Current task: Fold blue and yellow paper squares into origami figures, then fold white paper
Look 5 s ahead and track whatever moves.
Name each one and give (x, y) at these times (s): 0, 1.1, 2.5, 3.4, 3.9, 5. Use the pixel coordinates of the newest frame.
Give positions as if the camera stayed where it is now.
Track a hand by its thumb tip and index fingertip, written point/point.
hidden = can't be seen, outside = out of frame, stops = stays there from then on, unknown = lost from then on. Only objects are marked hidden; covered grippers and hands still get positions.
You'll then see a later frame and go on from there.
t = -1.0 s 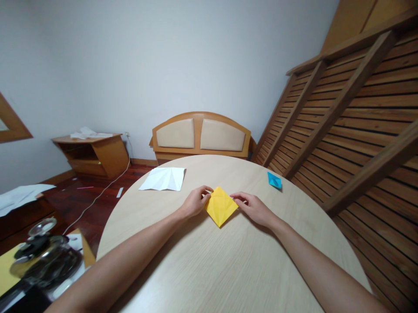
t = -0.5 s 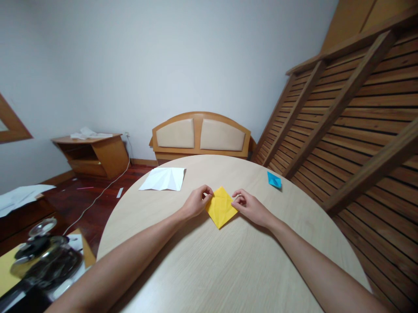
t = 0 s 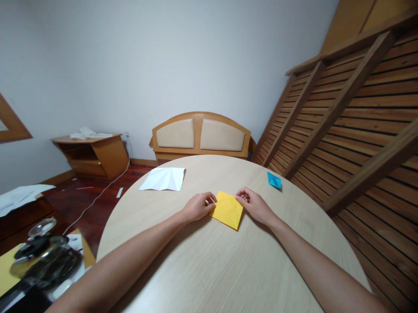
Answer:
yellow origami paper: (227, 210) (227, 206) (231, 214) (233, 220) (232, 219) (227, 227)
left hand: (214, 205)/(216, 203) (219, 217)/(222, 208) (215, 193)/(214, 191) (211, 189)/(210, 190) (210, 186)/(209, 191) (217, 191)/(214, 195)
right hand: (235, 197)/(236, 198) (239, 197)/(233, 201) (233, 200)/(230, 201) (234, 202)/(227, 197) (235, 204)/(227, 204) (226, 219)/(222, 194)

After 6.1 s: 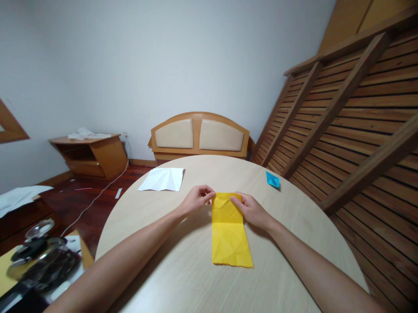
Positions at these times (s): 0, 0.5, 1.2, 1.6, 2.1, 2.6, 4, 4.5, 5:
yellow origami paper: (229, 229) (240, 241) (240, 222) (240, 223) (237, 222) (240, 220) (225, 202) (224, 199) (223, 199)
left hand: (218, 194)/(216, 198) (218, 204)/(215, 206) (212, 196)/(212, 198) (211, 198)/(213, 199) (211, 196)/(211, 194) (210, 200)/(206, 201) (214, 191)/(214, 195) (215, 193)/(211, 194) (213, 195)/(216, 190)
right hand: (229, 198)/(226, 203) (228, 203)/(227, 208) (237, 205)/(231, 203) (237, 207)/(232, 206) (235, 207)/(233, 208) (236, 202)/(236, 199) (234, 201)/(232, 189) (237, 191)/(237, 179) (238, 191)/(238, 179)

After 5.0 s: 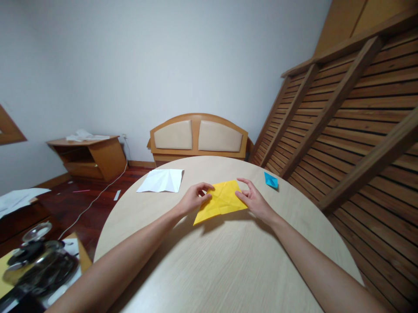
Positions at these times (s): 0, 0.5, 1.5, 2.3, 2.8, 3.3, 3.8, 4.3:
yellow origami paper: (221, 200) (219, 196) (218, 196) (214, 203) (215, 204) (219, 209) (220, 209) (218, 212)
left hand: (211, 195)/(214, 191) (209, 193)/(210, 187) (209, 190)/(210, 186) (208, 192)/(208, 190) (212, 191)/(208, 190) (213, 196)/(208, 197) stops
right hand: (235, 191)/(236, 180) (233, 198)/(231, 186) (233, 198)/(232, 189) (234, 195)/(233, 194) (236, 191)/(234, 194) (238, 189)/(236, 193) (239, 187)/(237, 192) (234, 196)/(233, 194)

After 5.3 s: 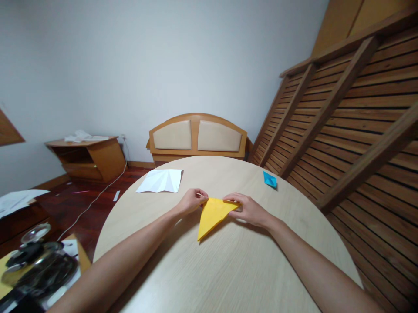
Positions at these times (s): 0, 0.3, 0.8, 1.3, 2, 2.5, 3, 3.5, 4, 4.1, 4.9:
yellow origami paper: (214, 215) (213, 218) (212, 219) (219, 211) (221, 207) (221, 207) (223, 211) (222, 207) (221, 207) (222, 205) (215, 209)
left hand: (212, 198)/(208, 199) (209, 201)/(208, 202) (209, 206)/(212, 205) (221, 223)/(220, 208) (217, 214)/(219, 212) (214, 208)/(218, 205) (213, 207)/(223, 198) (214, 205)/(220, 198) (212, 203)/(217, 195) (211, 200)/(215, 192) (200, 196)/(208, 190)
right hand: (229, 214)/(222, 203) (228, 218)/(219, 212) (226, 219)/(219, 214) (227, 214)/(222, 210) (230, 211)/(223, 209) (226, 213)/(223, 208) (223, 217)/(221, 203) (226, 208)/(225, 200) (225, 210)/(222, 200) (228, 207)/(224, 195) (227, 215)/(215, 202)

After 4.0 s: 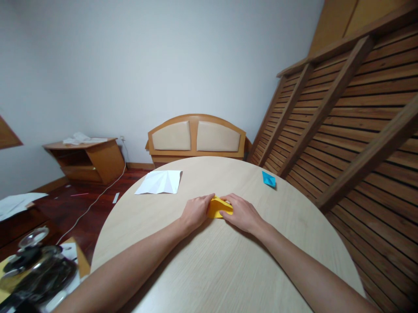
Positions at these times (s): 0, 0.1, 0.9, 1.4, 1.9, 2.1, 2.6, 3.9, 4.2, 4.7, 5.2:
yellow origami paper: (219, 208) (219, 206) (213, 210) (217, 212) (222, 219) (223, 215) (223, 216) (223, 217) (223, 218) (221, 213) (220, 210)
left hand: (210, 204)/(215, 196) (209, 201)/(213, 193) (198, 197)/(206, 191) (215, 215)/(220, 205) (216, 216)/(222, 209) (214, 216)/(219, 205) (215, 217)/(221, 205) (217, 223)/(222, 208) (218, 228)/(223, 209) (215, 224)/(218, 206) (216, 223)/(218, 203)

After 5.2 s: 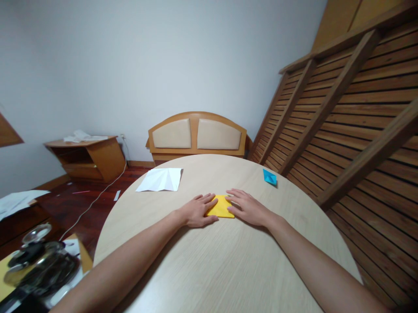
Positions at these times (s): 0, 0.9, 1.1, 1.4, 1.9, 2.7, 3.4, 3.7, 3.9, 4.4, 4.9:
left hand: (218, 220)/(219, 200) (218, 213)/(220, 204) (217, 208)/(219, 203) (215, 206)/(217, 202) (214, 207)/(217, 201) (213, 204)/(217, 199) (215, 204)/(216, 203) (214, 205)/(212, 209) (213, 206)/(212, 210) (217, 208)/(217, 210) (219, 213)/(219, 211)
right hand: (228, 209)/(223, 200) (226, 212)/(222, 209) (226, 210)/(223, 210) (228, 207)/(225, 207) (229, 206)/(226, 205) (222, 220)/(217, 206) (221, 221)/(216, 204) (222, 220)/(217, 204) (222, 220)/(217, 205) (221, 220)/(215, 205) (227, 220)/(225, 216)

